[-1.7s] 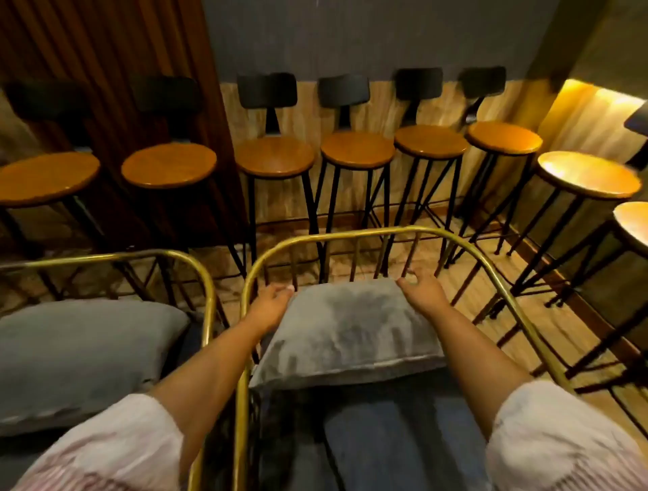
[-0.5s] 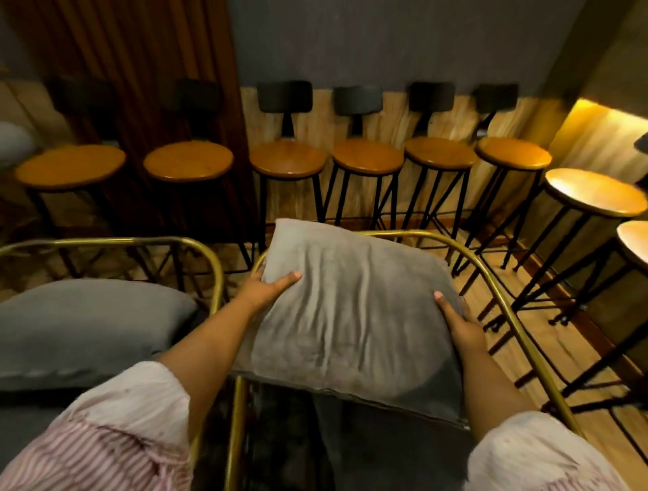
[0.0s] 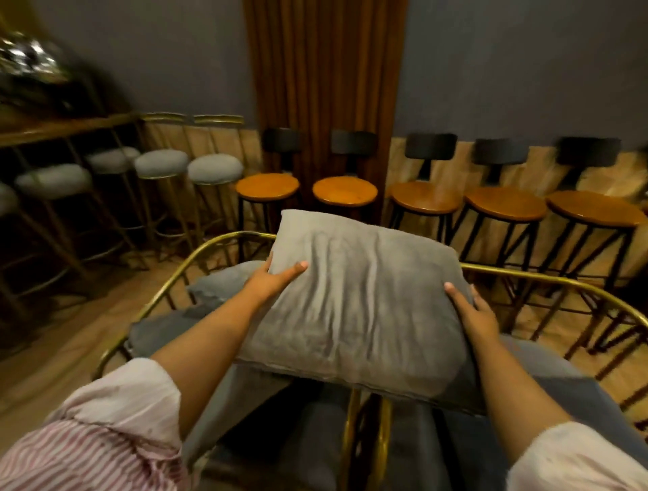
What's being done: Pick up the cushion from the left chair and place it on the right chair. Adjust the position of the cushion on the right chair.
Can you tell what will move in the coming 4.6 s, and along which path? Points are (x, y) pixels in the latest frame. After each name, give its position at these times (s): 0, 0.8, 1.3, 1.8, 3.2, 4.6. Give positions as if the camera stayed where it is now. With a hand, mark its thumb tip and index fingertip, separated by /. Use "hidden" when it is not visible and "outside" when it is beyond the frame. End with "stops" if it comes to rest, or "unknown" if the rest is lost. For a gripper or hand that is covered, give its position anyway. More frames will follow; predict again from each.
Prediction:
wrinkled gray velvet cushion: (362, 304) (261, 296) (265, 294) (266, 285) (321, 288) (321, 288)
dark blue-gray cushion: (537, 420) (537, 420) (537, 420) (537, 420) (544, 483) (488, 459)
left hand: (311, 257)/(280, 251) (252, 276)/(226, 257) (253, 276)/(226, 254) (274, 278)/(261, 251) (509, 431)/(473, 413) (467, 410)/(437, 400)
right hand: (446, 286)/(468, 284) (299, 265)/(317, 255) (301, 269)/(319, 256) (330, 277)/(344, 259) (636, 455)/outside (600, 441)/(618, 433)

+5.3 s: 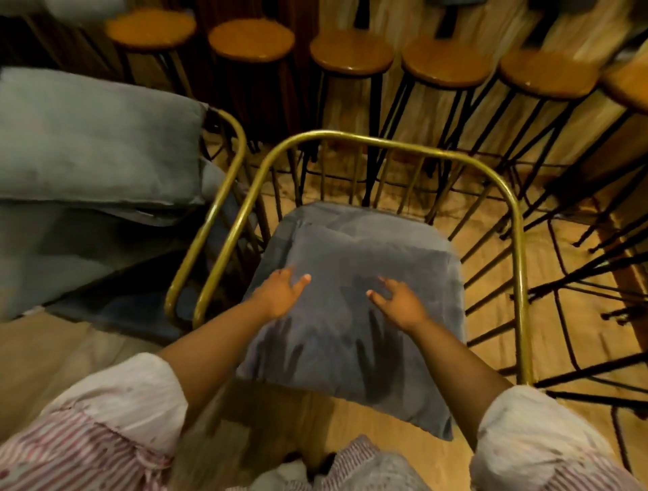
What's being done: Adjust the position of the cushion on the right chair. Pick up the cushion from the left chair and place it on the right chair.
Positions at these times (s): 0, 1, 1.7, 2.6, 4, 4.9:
wrinkled gray velvet cushion: (99, 140) (41, 130) (106, 157) (201, 153) (390, 174) (386, 189)
left hand: (313, 270)/(296, 275) outside outside (49, 78)/(37, 64) (346, 149)/(314, 143) (345, 154)/(334, 175)
right hand: (368, 294)/(379, 279) (102, 143)/(134, 141) (142, 114)/(181, 129) (239, 124)/(295, 125) (442, 161)/(464, 170) (423, 176)/(428, 189)

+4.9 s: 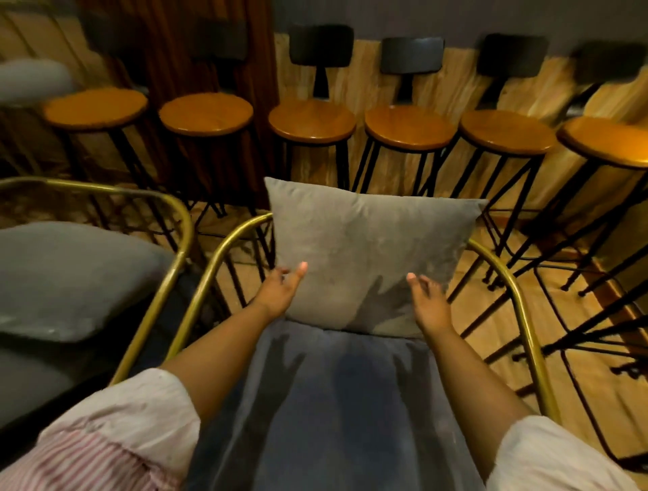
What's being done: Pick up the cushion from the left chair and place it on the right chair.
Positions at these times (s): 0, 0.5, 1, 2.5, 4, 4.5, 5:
plump gray velvet cushion: (73, 278) (73, 278) outside outside (295, 455) (301, 441) (265, 438)
left hand: (307, 257)/(298, 275) (10, 441)/(23, 427) outside outside (243, 421)/(230, 328) (266, 409)/(248, 335) (15, 384)/(34, 358)
right hand: (406, 270)/(413, 279) (175, 377)/(178, 378) outside (74, 246)/(123, 257) (422, 397)/(466, 387) (395, 394)/(440, 378) (114, 344)/(146, 328)

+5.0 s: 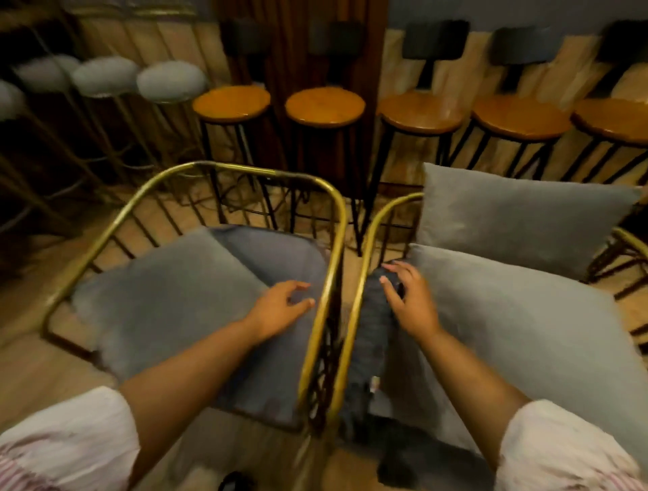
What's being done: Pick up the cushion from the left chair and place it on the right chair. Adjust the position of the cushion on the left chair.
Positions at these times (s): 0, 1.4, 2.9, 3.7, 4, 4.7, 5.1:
plump gray velvet cushion: (521, 349) (521, 349) (521, 349) (521, 349) (514, 363) (536, 361) (430, 290)
flat gray velvet cushion: (167, 302) (211, 331) (226, 320) (214, 286) stops
left hand: (311, 302)/(306, 288) (130, 274)/(119, 291) (174, 294)/(151, 285) (396, 267)/(374, 251) (465, 291)/(450, 283) (461, 286)/(425, 279) (357, 226)/(331, 211)
right hand: (379, 280)/(379, 274) (246, 276)/(277, 276) (259, 298)/(284, 297) (479, 300)/(500, 292) (596, 327)/(618, 338) (626, 327)/(647, 331) (523, 251)/(552, 246)

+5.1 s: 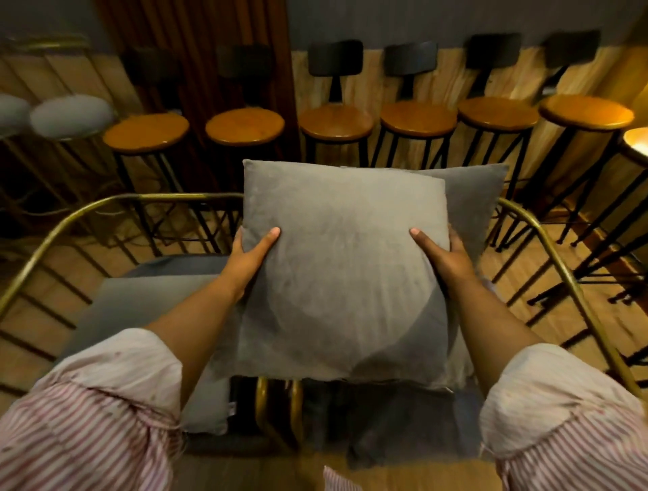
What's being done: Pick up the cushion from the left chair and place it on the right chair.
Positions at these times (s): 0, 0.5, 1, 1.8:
plump gray velvet cushion: (344, 273) (190, 257) (169, 188) (185, 223)
left hand: (276, 230)/(253, 222) (89, 233)/(65, 217) (98, 185)/(57, 167) (132, 233)/(109, 221)
right hand: (414, 227)/(441, 219) (219, 219)/(262, 199) (180, 188)/(230, 161) (189, 237)/(225, 209)

